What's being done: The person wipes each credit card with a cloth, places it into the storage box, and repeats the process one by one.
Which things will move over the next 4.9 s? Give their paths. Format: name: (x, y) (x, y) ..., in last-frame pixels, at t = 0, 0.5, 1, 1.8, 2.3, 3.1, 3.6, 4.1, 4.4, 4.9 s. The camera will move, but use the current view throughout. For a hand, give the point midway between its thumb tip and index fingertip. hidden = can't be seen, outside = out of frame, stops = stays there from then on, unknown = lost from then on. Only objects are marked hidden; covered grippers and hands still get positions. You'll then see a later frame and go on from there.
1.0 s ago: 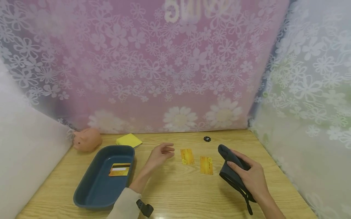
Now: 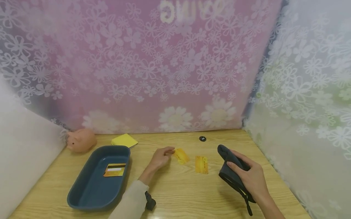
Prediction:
dark blue folded cloth: (233, 170) (229, 169) (230, 171) (223, 169) (211, 167) (173, 176) (174, 176) (185, 169) (193, 166) (196, 166)
yellow credit card: (182, 156) (179, 156) (178, 157) (179, 159) (179, 158) (173, 152) (173, 153) (166, 157) (168, 157) (169, 156)
left hand: (176, 151) (175, 151) (177, 155) (179, 156) (177, 156) (169, 156) (169, 157) (165, 157) stops
right hand: (232, 154) (229, 153) (230, 154) (222, 155) (209, 154) (170, 164) (171, 163) (183, 157) (192, 153) (196, 152)

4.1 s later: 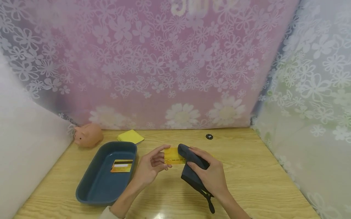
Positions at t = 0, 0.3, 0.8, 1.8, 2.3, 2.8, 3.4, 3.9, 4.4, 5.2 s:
dark blue folded cloth: (194, 168) (202, 165) (206, 165) (182, 177) (194, 173) (210, 168) (205, 169) (181, 177) (186, 175) (204, 167)
yellow credit card: (175, 156) (176, 156) (178, 155) (183, 153) (177, 158) (181, 159) (181, 157) (183, 153) (186, 153) (181, 159)
left hand: (173, 155) (172, 154) (174, 154) (178, 156) (177, 157) (177, 158) (177, 156) (177, 156) (180, 158) (178, 158)
right hand: (192, 156) (201, 152) (205, 151) (180, 166) (192, 159) (209, 154) (203, 155) (179, 166) (184, 162) (203, 155)

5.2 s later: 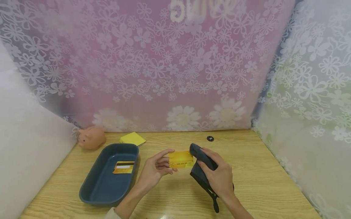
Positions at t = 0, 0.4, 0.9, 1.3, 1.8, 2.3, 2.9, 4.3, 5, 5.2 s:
dark blue folded cloth: (203, 168) (211, 165) (210, 166) (209, 167) (209, 167) (207, 166) (185, 176) (197, 170) (206, 165) (200, 168)
yellow credit card: (181, 159) (179, 159) (173, 165) (173, 163) (174, 159) (178, 153) (182, 151) (178, 157) stops
left hand: (178, 159) (175, 156) (173, 160) (171, 159) (169, 154) (175, 153) (177, 154) stops
right hand: (203, 155) (211, 152) (210, 153) (209, 153) (209, 153) (207, 153) (183, 163) (196, 157) (207, 152) (200, 155)

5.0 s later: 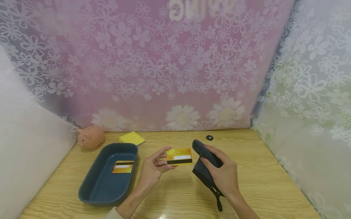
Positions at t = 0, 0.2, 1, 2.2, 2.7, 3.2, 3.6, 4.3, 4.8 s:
dark blue folded cloth: (206, 165) (200, 168) (177, 176) (208, 165) (200, 169) (181, 178) (184, 176) (204, 168) (220, 165)
yellow credit card: (179, 156) (179, 157) (181, 153) (179, 157) (180, 156) (182, 154) (183, 154) (180, 160) (171, 158)
left hand: (175, 156) (175, 155) (175, 156) (174, 156) (175, 155) (177, 156) (178, 157) (176, 158) (167, 156)
right hand: (206, 151) (200, 154) (176, 164) (209, 152) (200, 156) (178, 166) (182, 164) (204, 155) (220, 152)

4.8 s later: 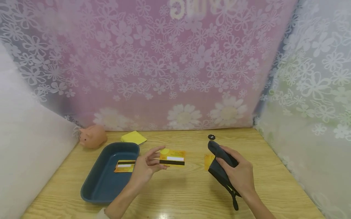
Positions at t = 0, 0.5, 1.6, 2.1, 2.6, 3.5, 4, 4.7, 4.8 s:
dark blue folded cloth: (222, 165) (232, 168) (238, 173) (236, 173) (236, 171) (239, 174) (240, 176) (239, 174) (238, 173)
yellow credit card: (172, 158) (137, 148) (125, 164) stops
left hand: (168, 155) (134, 146) (123, 161) (122, 157) (138, 148) (200, 153) (208, 156) (202, 157) (202, 157)
right hand: (221, 151) (232, 154) (238, 158) (236, 158) (236, 157) (240, 159) stops

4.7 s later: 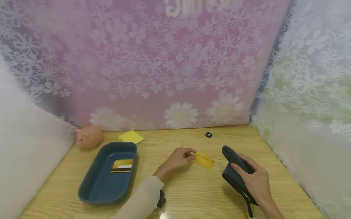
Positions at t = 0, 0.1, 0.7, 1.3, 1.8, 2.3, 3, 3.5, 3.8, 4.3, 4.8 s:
dark blue folded cloth: (236, 171) (235, 170) (235, 171) (234, 170) (224, 169) (194, 171) (182, 169) (197, 168) (207, 166) (206, 165) (188, 173)
yellow credit card: (204, 161) (204, 160) (205, 162) (204, 162) (197, 164) (180, 159) (184, 148) (177, 154) (178, 156) (178, 154) (186, 150)
left hand: (199, 155) (200, 155) (203, 157) (202, 161) (196, 161) (184, 158) (179, 153) (177, 155) (175, 156) (175, 155) (181, 155)
right hand: (237, 157) (236, 156) (236, 156) (235, 156) (223, 155) (193, 158) (180, 157) (195, 155) (205, 153) (205, 152) (186, 161)

